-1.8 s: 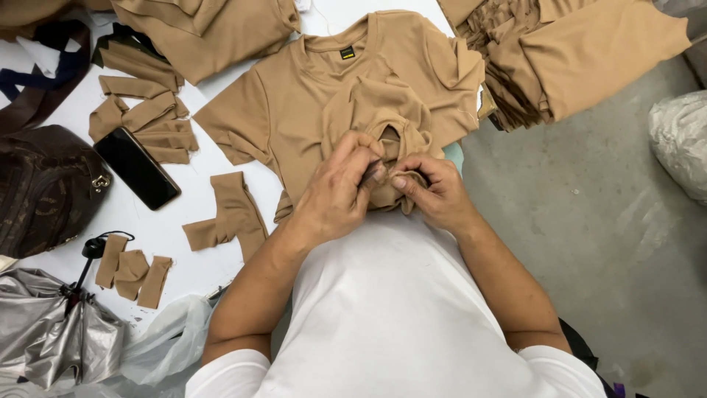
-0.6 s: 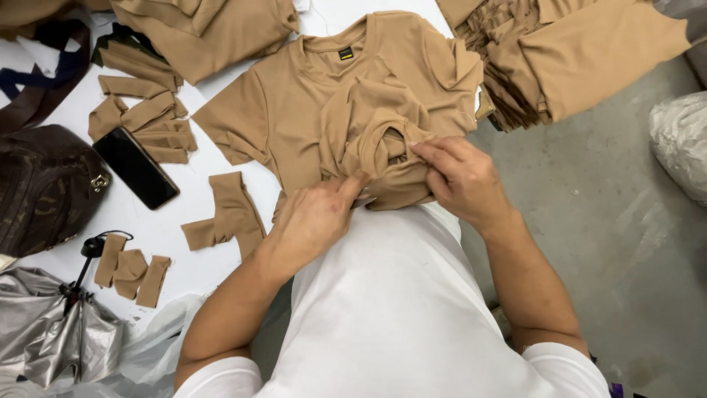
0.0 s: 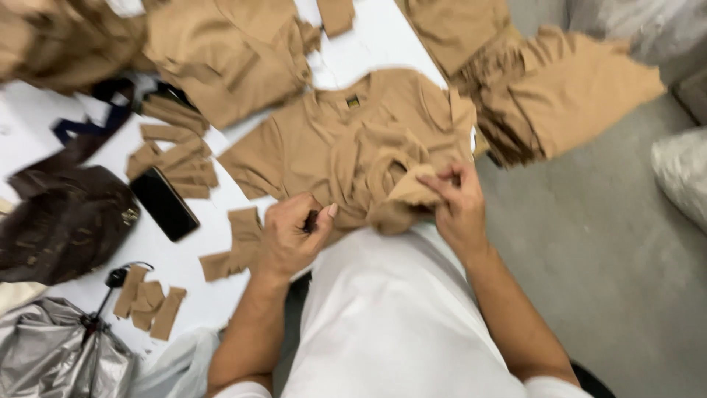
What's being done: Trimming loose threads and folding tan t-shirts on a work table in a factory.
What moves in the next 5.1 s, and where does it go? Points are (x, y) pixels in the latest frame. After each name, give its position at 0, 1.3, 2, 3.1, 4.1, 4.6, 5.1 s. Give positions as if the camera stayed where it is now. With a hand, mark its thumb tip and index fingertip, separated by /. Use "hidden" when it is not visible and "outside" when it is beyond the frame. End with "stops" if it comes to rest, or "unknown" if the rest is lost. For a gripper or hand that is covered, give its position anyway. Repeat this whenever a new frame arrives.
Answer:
blue-handled thread snips: (312, 221) (323, 192) (335, 207) (310, 220) (362, 204) (388, 196) (399, 208)
left hand: (333, 211)/(318, 228) (342, 177)/(335, 207) (355, 190)/(340, 222) (314, 229)/(298, 219) (399, 210)/(394, 206) (402, 190)/(401, 191) (416, 203)/(401, 221)
right hand: (441, 182)/(421, 177) (438, 215)/(429, 224) (396, 218)/(399, 228) (431, 207)/(442, 209) (411, 177)/(417, 165) (422, 188)/(427, 202) (400, 199)/(393, 188)

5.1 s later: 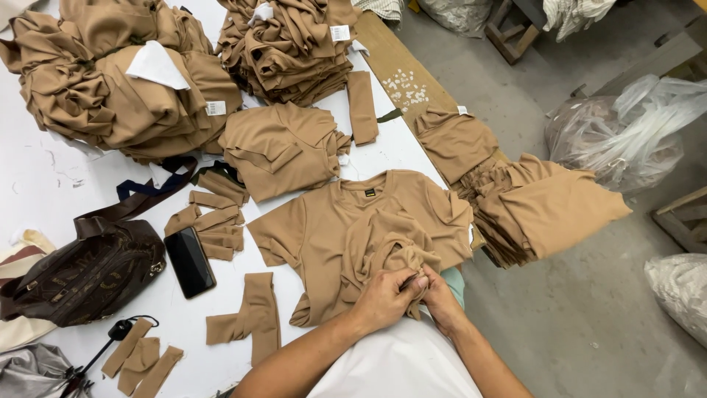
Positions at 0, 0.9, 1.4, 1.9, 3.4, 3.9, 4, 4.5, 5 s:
crumpled tan t-shirt: (391, 252) (409, 262) (408, 261) (396, 259) (410, 258) (411, 248) (409, 248) (402, 244) (403, 251)
blue-handled thread snips: (409, 282) (376, 276) (393, 291) (340, 254) (376, 259) (388, 270) (385, 262) (394, 263) (352, 250)
left hand: (424, 279)/(410, 294) (396, 270)/(397, 278) (410, 293)/(404, 301) (357, 241)/(367, 250) (396, 258)/(395, 259) (392, 266)/(394, 269) (401, 258)/(397, 261) (410, 262)/(403, 267) (365, 232)/(367, 237)
right hand: (409, 277)/(402, 268) (454, 270)/(451, 261) (444, 280)/(446, 252) (426, 277)/(427, 282) (467, 254)/(461, 260) (435, 215)/(443, 206) (437, 217)/(442, 213) (402, 274)/(402, 265) (417, 279)/(413, 278)

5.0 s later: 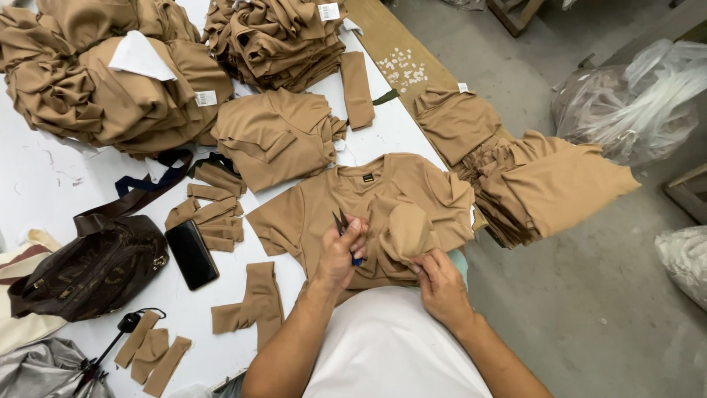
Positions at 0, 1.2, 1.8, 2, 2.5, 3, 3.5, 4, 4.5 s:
blue-handled thread snips: (348, 238) (352, 232) (318, 232) (297, 227) (350, 236) (338, 234) (326, 232) stops
left hand: (360, 220)/(363, 224) (367, 221)/(376, 225) (318, 203)/(329, 204) (296, 198)/(306, 198) (358, 212)/(371, 217) (345, 210)/(360, 214) (342, 222)/(354, 227) (362, 279)/(366, 281) (335, 212)/(346, 213)
right hand: (415, 265)/(411, 263) (401, 253)/(401, 255) (422, 271)/(427, 283) (442, 264)/(444, 274) (389, 266)/(387, 266) (386, 258)/(386, 256) (406, 276)/(404, 272) (411, 273)/(414, 273) (406, 261)/(408, 275)

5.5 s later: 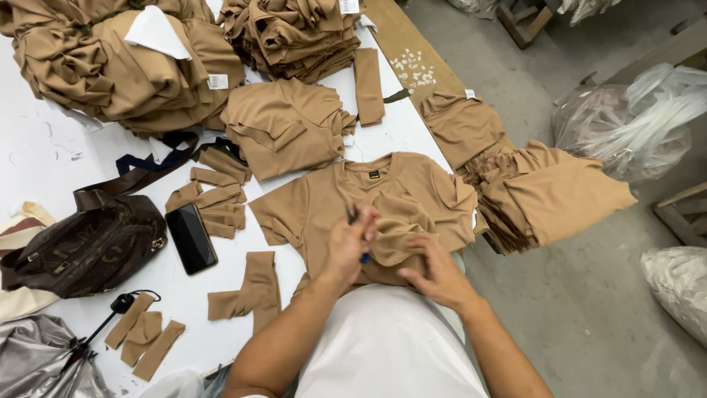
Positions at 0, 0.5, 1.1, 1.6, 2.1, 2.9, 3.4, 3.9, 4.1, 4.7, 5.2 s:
blue-handled thread snips: (357, 230) (340, 231) (319, 216) (361, 226) (346, 220) (344, 225) (343, 227) (329, 224) (327, 222) (390, 250) (371, 249)
left hand: (365, 208)/(377, 215) (336, 204)/(346, 205) (336, 213)/(347, 219) (378, 221)/(388, 230) (363, 209)/(375, 216) (368, 223)/(372, 215) (345, 198)/(354, 201) (329, 198)/(337, 199) (327, 196)/(337, 196) (396, 245)/(397, 252) (385, 244)/(394, 241)
right hand: (400, 271)/(407, 247) (402, 266)/(404, 273) (451, 262)/(461, 278) (369, 278)/(368, 254) (374, 255)/(372, 247) (398, 253)/(396, 256) (414, 254)/(415, 270) (434, 261)/(438, 269) (445, 269)/(439, 262) (409, 268)/(408, 259) (401, 262)/(403, 249)

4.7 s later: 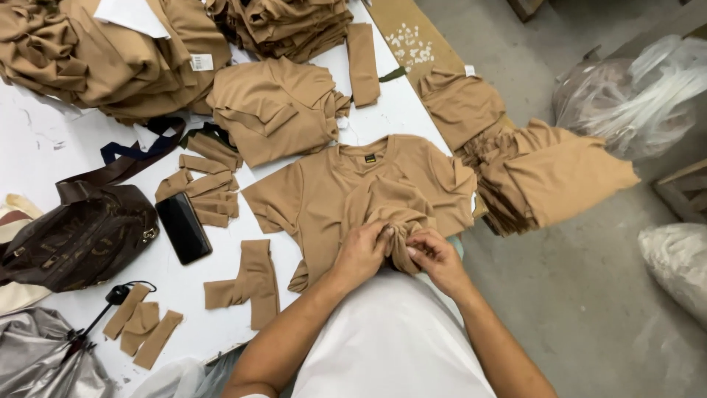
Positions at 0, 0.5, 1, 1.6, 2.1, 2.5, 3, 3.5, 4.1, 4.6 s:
blue-handled thread snips: (387, 234) (367, 233) (367, 234) (369, 239) (369, 238) (377, 244) (297, 214) (329, 214) (285, 206) (288, 226)
left hand: (393, 228)/(394, 235) (382, 228)/(391, 225) (382, 229)/(391, 230) (384, 233)/(392, 232) (384, 229)/(392, 237) (394, 236)/(400, 235) (294, 188)/(301, 184) (335, 187)/(343, 186) (282, 178)/(292, 175) (295, 214)/(305, 201)
right hand: (406, 251)/(405, 242) (398, 246)/(400, 232) (411, 237)/(428, 231) (407, 243)/(408, 240) (417, 240)/(412, 240) (410, 246)/(409, 244) (468, 244)/(467, 246) (402, 250)/(419, 233) (392, 253)/(395, 249) (401, 228)/(401, 228)

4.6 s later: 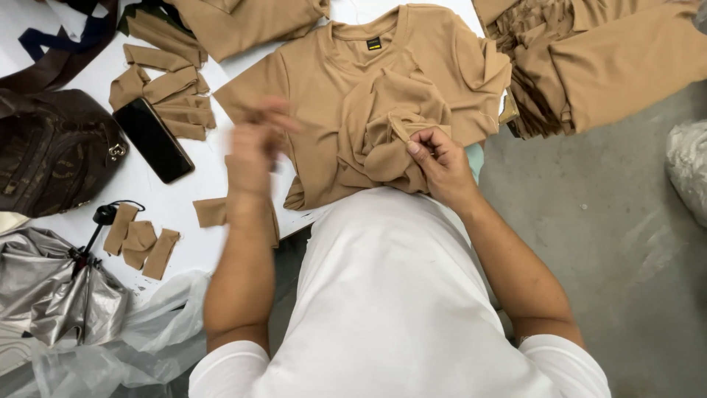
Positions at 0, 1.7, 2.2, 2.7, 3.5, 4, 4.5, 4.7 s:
crumpled tan t-shirt: (395, 135) (425, 140) (425, 140) (360, 187) (372, 162) (325, 159) (354, 145) (352, 144)
blue-handled thread snips: (268, 144) hidden hidden hidden (329, 131) (129, 181) hidden hidden
left hand: (276, 128)/(286, 110) (366, 125)/(374, 143) unknown
right hand: (409, 141)/(409, 142) (615, 20)/(576, 27) (319, 76)/(332, 108) outside (450, 25)/(447, 62) (444, 99)/(470, 100) unknown

